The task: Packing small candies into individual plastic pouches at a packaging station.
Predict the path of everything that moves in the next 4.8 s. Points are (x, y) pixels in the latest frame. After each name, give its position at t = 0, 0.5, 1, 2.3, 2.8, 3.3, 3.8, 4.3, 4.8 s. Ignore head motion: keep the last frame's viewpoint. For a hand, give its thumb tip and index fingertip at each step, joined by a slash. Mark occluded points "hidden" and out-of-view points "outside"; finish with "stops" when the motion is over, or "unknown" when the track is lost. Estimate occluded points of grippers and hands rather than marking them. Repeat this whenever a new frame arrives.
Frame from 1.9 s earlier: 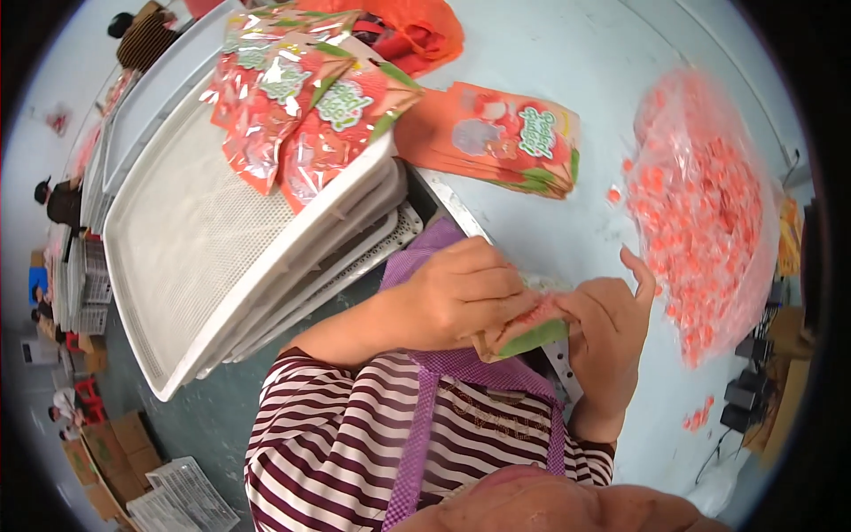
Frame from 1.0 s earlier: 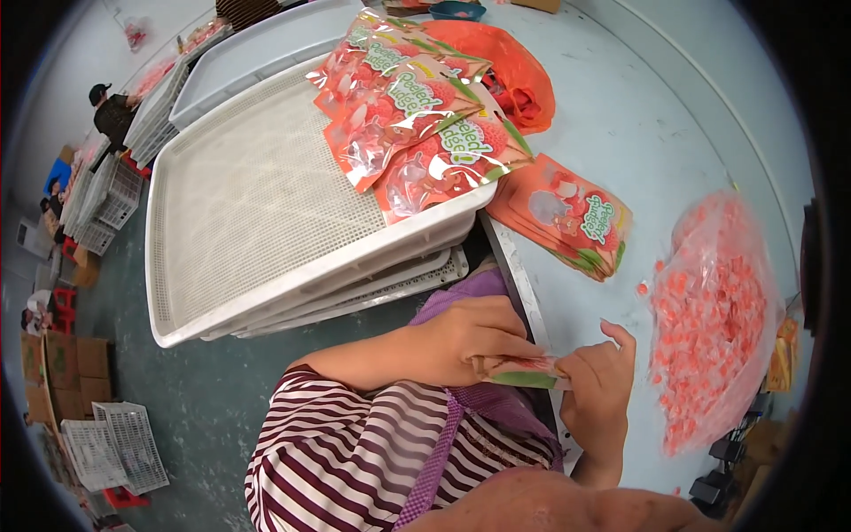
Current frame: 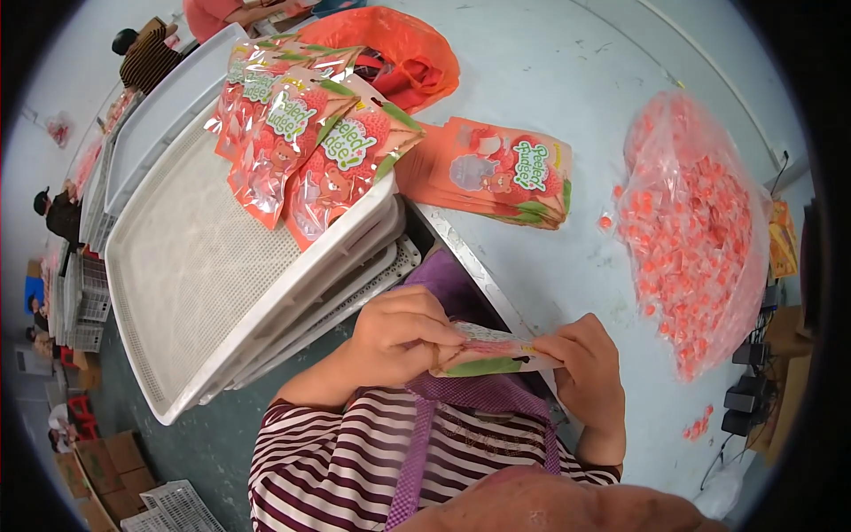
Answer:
orange Peeled Fudge pouch: (489, 354) (490, 386) (489, 302) (315, 167) stops
orange Peeled Fudge pouch: (507, 166) (507, 166) (507, 166) (507, 166) (507, 196) (508, 221) (509, 221) (510, 227) (514, 246)
left hand: (446, 339)/(458, 340) (375, 367)/(422, 354) (436, 354)/(442, 353) (375, 299)/(358, 228) (507, 275)/(520, 230) (503, 291)/(517, 260) (522, 287)/(526, 249) (528, 284)/(521, 273) (499, 289)/(536, 294)
right hand: (548, 353)/(539, 343) (568, 353)/(571, 351) (577, 286)/(603, 245) (530, 286)/(534, 267) (569, 257)/(574, 241) (564, 252)/(560, 248) (546, 264)/(550, 276) (536, 281)/(548, 289) (536, 278)/(538, 271)

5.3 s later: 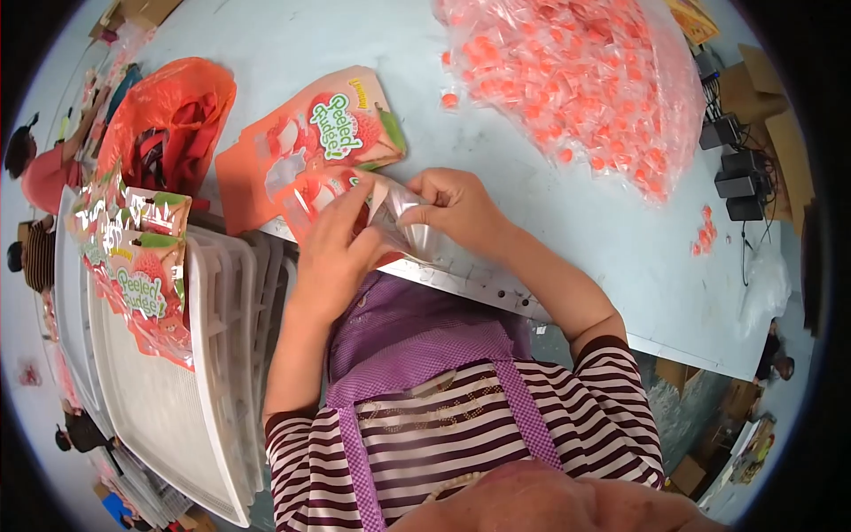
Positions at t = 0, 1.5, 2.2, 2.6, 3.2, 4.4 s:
left hand: (387, 253)/(378, 229) (392, 196)/(377, 197) stops
right hand: (408, 214)/(439, 207) (553, 201)/(562, 178) (524, 225)/(534, 194) (556, 204)/(560, 183) (517, 196)/(525, 165) (459, 178)/(463, 144)

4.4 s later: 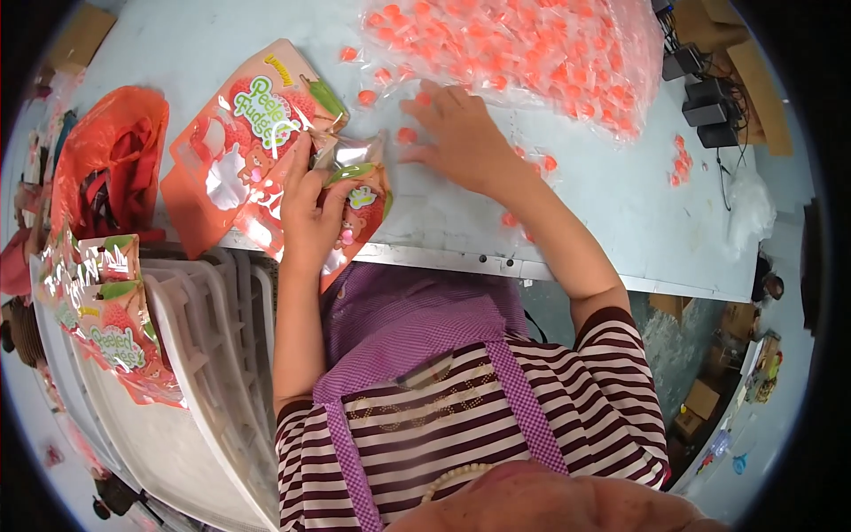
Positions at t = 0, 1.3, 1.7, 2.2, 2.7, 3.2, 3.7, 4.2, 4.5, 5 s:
handful of wrapped pink candies: hidden hidden hidden (524, 201) (524, 201) (524, 201) (528, 198) (518, 195) (508, 192) (502, 194)
left hand: (348, 181)/(330, 182) (353, 183)/(336, 180) (348, 182)/(332, 180) (344, 180)/(333, 177) (348, 181)/(329, 181) (349, 181)/(329, 181) (345, 183)/(329, 184) (343, 184)/(328, 185) (344, 186)/(329, 186) (349, 201)/(337, 197)
right hand: (415, 145)/(413, 109) (359, 103)/(358, 70) (379, 125)/(374, 105) (489, 97)/(483, 74) (495, 115)/(485, 86) (470, 133)/(461, 113) (526, 185)/(521, 133) (487, 248)/(483, 169) (483, 235)/(482, 178) (480, 225)/(490, 186)

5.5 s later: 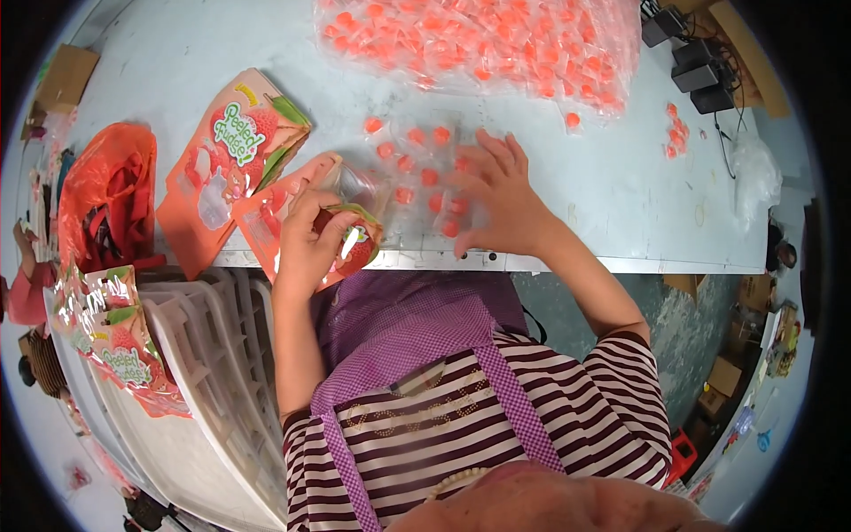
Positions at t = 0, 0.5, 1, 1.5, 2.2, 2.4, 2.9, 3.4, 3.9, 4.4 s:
orange Peeled Fudge pouch: (316, 222) (315, 224) (316, 219) (321, 229) (327, 244) (318, 244) (303, 235) (322, 232) (336, 216) (334, 218)
handful of wrapped pink candies: (465, 202) (479, 202) (479, 166) (376, 182) (355, 216) hidden hidden hidden hidden hidden
handful of wrapped pink candies: (411, 158) (411, 158) (411, 158) (411, 158) (411, 158) (411, 158) (393, 155) (430, 170) (452, 131) (385, 162)
left hand: (349, 220)/(336, 210) (348, 218)/(341, 214) (367, 214)/(358, 208) (374, 215)/(366, 201) (356, 231)/(347, 231) (341, 236)/(337, 234) (297, 245)/(285, 238) (325, 240)/(315, 238) (367, 210)/(361, 204) (362, 189)/(358, 188)
right hand: (451, 241)/(444, 184) (468, 203)/(472, 195) (472, 141)/(492, 145) (380, 163)/(381, 151) (392, 258)/(350, 163) (369, 300)/(349, 220) (389, 195)/(378, 122) (392, 205)/(381, 174) (429, 100)/(431, 104) (405, 130)/(379, 130)

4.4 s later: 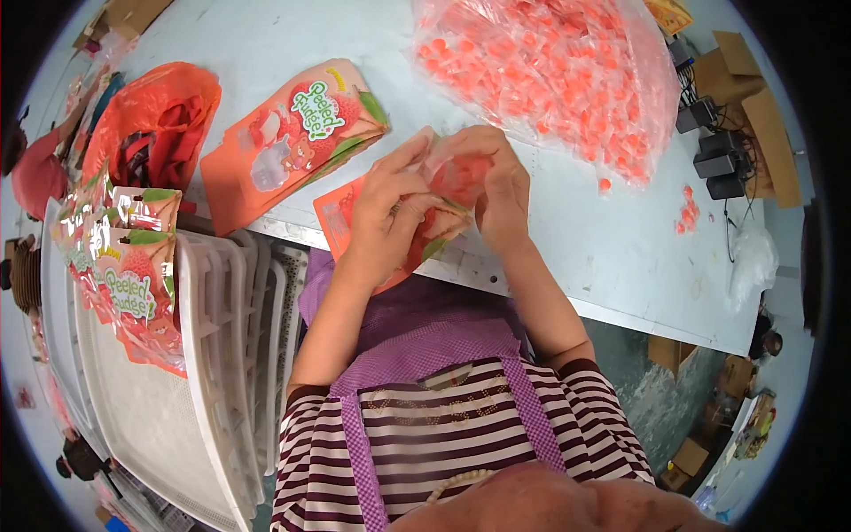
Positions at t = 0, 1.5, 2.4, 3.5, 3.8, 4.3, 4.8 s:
orange Peeled Fudge pouch: (396, 213) (401, 227) (379, 280) (361, 223) (357, 249) (384, 284) (380, 296)
left hand: (428, 195)/(426, 193) (424, 236)/(418, 232) (317, 306)/(322, 267) (325, 255)/(311, 229) (319, 256)/(307, 247) (379, 294)/(367, 271) (380, 304)/(366, 286)
right hand: (488, 154)/(462, 148) (441, 271)/(432, 222) (428, 238)/(413, 190) (422, 171)/(428, 169) (416, 205)/(412, 174) (418, 254)/(407, 245) (413, 269)/(399, 256)

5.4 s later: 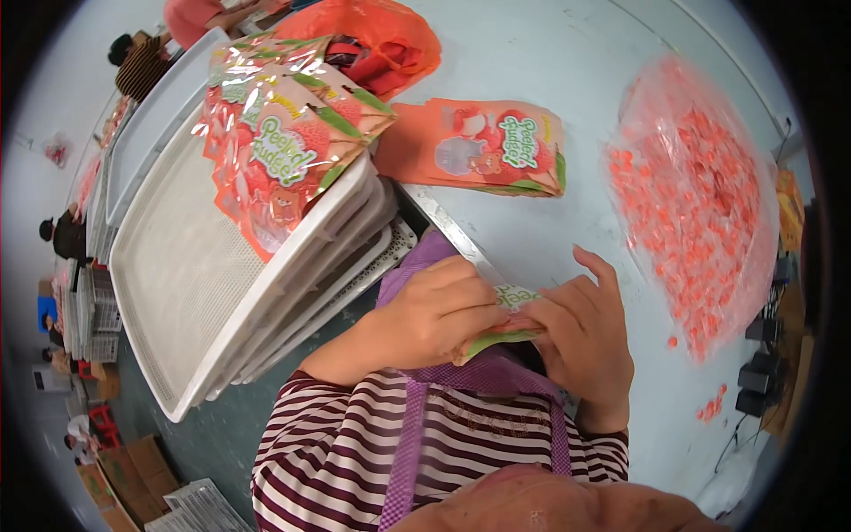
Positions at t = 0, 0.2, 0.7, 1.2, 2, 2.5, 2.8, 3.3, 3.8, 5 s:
orange Peeled Fudge pouch: (503, 323) (497, 326) (488, 327) (538, 317) (231, 143) (208, 113) (210, 117) (195, 104) (207, 100) (232, 115)
left hand: (480, 344)/(503, 313) (484, 345)/(507, 318) (466, 334)/(462, 308) (465, 343)/(491, 297) (244, 224)/(265, 223) (212, 143)/(198, 124) (206, 135)/(185, 131) (198, 149)/(177, 133) (205, 125)/(189, 123) (515, 210)/(530, 167)
right hand: (539, 317)/(538, 310) (533, 327)/(532, 316) (549, 334)/(551, 307) (608, 299)/(607, 278) (693, 256)/(683, 223) (645, 245)/(626, 221) (642, 247)/(624, 224) (620, 244)/(602, 227) (615, 246)/(599, 230) (609, 228)/(621, 219)

